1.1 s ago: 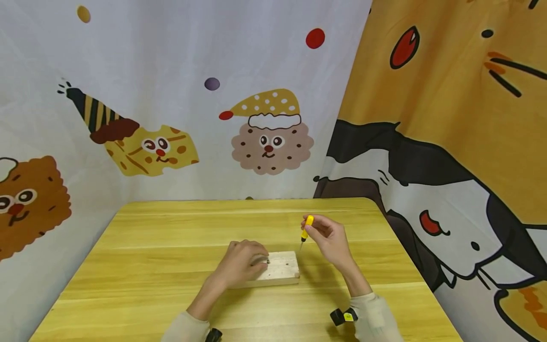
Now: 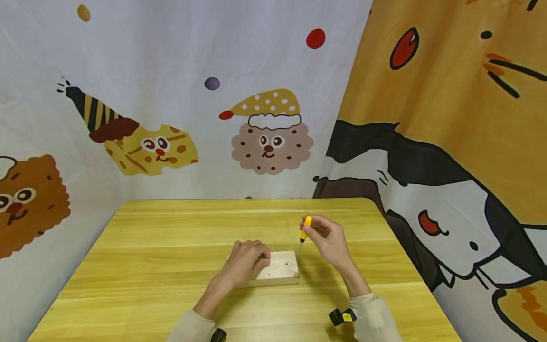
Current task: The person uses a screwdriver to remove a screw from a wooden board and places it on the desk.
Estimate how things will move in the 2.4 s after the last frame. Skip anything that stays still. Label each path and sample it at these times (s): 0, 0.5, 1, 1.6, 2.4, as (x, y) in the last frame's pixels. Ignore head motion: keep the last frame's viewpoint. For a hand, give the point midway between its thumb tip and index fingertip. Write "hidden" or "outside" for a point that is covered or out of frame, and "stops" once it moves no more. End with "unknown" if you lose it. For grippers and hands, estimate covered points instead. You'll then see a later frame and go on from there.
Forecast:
small metal screw: (261, 253) (256, 247) (225, 245) hidden hidden
left hand: (271, 263) (259, 253) (226, 248) (214, 257) (213, 261)
right hand: (304, 225) (306, 224) (312, 222) (314, 229) (317, 245)

